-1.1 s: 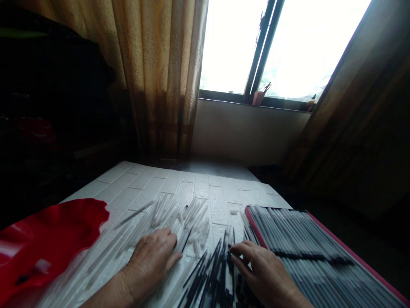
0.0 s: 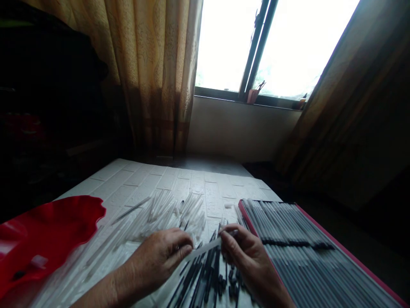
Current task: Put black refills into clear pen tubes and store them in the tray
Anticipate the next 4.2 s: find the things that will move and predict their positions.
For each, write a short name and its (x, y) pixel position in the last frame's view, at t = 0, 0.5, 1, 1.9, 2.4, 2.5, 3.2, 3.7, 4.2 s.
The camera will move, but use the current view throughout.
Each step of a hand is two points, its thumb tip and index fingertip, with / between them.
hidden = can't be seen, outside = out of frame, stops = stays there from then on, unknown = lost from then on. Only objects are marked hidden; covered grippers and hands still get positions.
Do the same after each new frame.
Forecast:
clear pen tube: (204, 249) (222, 232) (224, 229) (225, 229) (224, 230) (224, 230) (227, 228) (233, 225) (237, 224)
black pen refill: hidden hidden hidden (184, 259) (184, 259) (185, 258) (191, 245) (194, 238) (194, 236)
left hand: (189, 249)/(191, 257) (174, 256)/(169, 263) (164, 247)/(163, 251) (165, 257)/(170, 261) (169, 282)/(177, 271) (169, 274)/(176, 269) (171, 256)/(174, 261) (171, 247)/(173, 254) (170, 247)/(171, 254)
right hand: (221, 235)/(219, 242) (237, 230)/(233, 229) (241, 230)/(236, 227) (239, 229)/(235, 227) (239, 228)/(235, 228) (239, 229)/(236, 228) (246, 220)/(241, 223) (254, 215)/(251, 218) (256, 214)/(255, 218)

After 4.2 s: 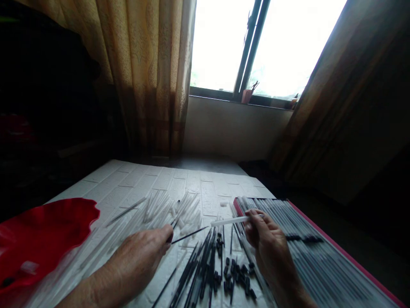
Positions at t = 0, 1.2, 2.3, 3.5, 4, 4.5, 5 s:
clear pen tube: (231, 221) (191, 234) (191, 233) (201, 251) (200, 252) (200, 252) (199, 256)
small black end plug: hidden hidden hidden (207, 244) (206, 246) (204, 248) (203, 253)
left hand: (166, 245)/(167, 253) (185, 222)/(187, 220) (192, 238)/(196, 240) (199, 259)/(206, 259) (198, 260)/(205, 258) (196, 260)/(203, 260) (196, 261)/(203, 263)
right hand: (249, 210)/(248, 214) (199, 247)/(202, 253) (220, 263)/(217, 264) (208, 246)/(207, 245) (208, 251)/(205, 250) (209, 251)/(204, 251) (207, 254)/(204, 256)

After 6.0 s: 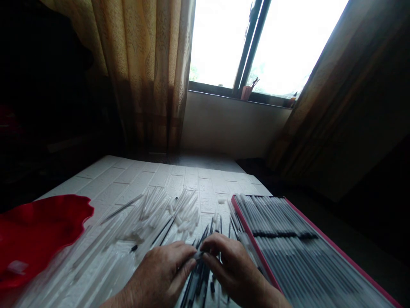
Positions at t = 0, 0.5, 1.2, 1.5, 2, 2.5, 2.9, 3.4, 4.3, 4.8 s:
clear pen tube: (197, 256) (199, 260) (197, 260) (196, 255) (196, 256) (197, 259) (199, 248) (202, 255) (194, 277) (181, 232)
small black end plug: (201, 252) hidden hidden hidden hidden hidden hidden (218, 254) hidden hidden
left hand: (192, 261)/(198, 264) (195, 265)/(199, 272) (194, 264)/(196, 274) (193, 262)/(197, 268) (192, 262)/(196, 269) (194, 266)/(193, 278) (193, 256)/(195, 258) (192, 258)/(194, 257) (194, 241)/(190, 244) (187, 228)/(187, 236)
right hand: (206, 256)/(203, 259) (204, 251)/(214, 273) (203, 254)/(208, 270) (203, 254)/(202, 262) (204, 257)/(203, 260) (201, 252)/(214, 270) (213, 237)/(222, 260) (221, 249)/(218, 248) (203, 270)/(197, 273) (223, 226)/(215, 226)

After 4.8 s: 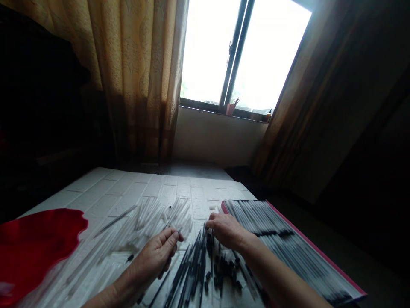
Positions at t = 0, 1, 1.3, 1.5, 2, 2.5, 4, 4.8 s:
clear pen tube: (176, 237) (186, 243) (186, 242) (182, 240) (182, 244) (185, 249) (186, 251) (198, 240)
small clear pen cap: hidden (199, 230) (198, 229) (200, 228) (195, 236) (191, 246) (189, 249) (223, 236)
left hand: (182, 232)/(181, 241) (192, 246)/(195, 243) (193, 245)/(195, 243) (190, 242)/(190, 240) (183, 248)/(190, 241) (182, 255)/(191, 251) (181, 254)/(183, 258) (179, 249)/(178, 249)
right hand: (214, 230)/(207, 232) (201, 225)/(201, 225) (202, 223)/(201, 224) (199, 227)/(197, 225) (198, 238)/(195, 236) (193, 248)/(188, 246) (192, 251)/(187, 253) (223, 236)/(221, 233)

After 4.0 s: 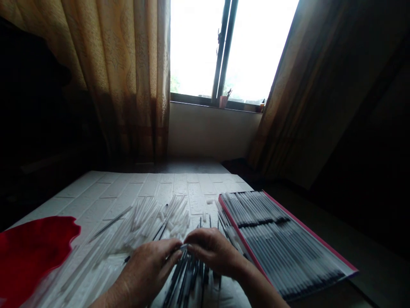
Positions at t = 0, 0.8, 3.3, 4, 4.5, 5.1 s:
clear pen tube: (183, 248) (194, 237) hidden hidden hidden hidden
small clear pen cap: (186, 246) (219, 230) hidden hidden hidden hidden
pile of clear pen tubes: (128, 240) (128, 240) (128, 240) (128, 240) (121, 252) (132, 260)
left hand: (178, 252)/(181, 255) (175, 247)/(175, 247) unknown
right hand: (188, 248)/(184, 250) (218, 231)/(216, 228) (288, 232)/(278, 226) (228, 221)/(223, 219) (163, 215)/(162, 203) (150, 223)/(154, 216)

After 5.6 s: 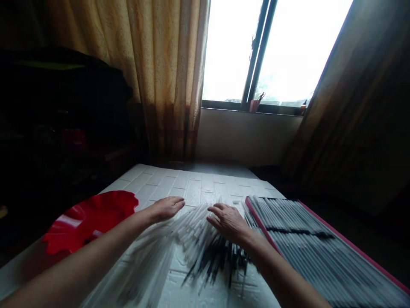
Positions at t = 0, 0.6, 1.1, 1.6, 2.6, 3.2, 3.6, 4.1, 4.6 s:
pile of clear pen tubes: (176, 238) (174, 243) (184, 231) (200, 210) (190, 236) stops
clear pen with grey core: (158, 208) (158, 208) (182, 211) (190, 203) (184, 217) (184, 217) (184, 217) (184, 217) (180, 201)
left hand: (184, 204)/(184, 202) (136, 259)/(138, 239) (170, 216)/(169, 205) (177, 228)/(184, 214) (179, 221)/(176, 223) (178, 220)/(176, 225) (178, 226)/(175, 228) (177, 230)/(174, 233) (176, 215)/(177, 219)
right hand: (208, 217)/(207, 211) (210, 227)/(207, 222) (221, 218)/(215, 213) (225, 222)/(219, 211) (266, 239)/(253, 228) (256, 242)/(244, 232) (255, 243)/(243, 234) stops

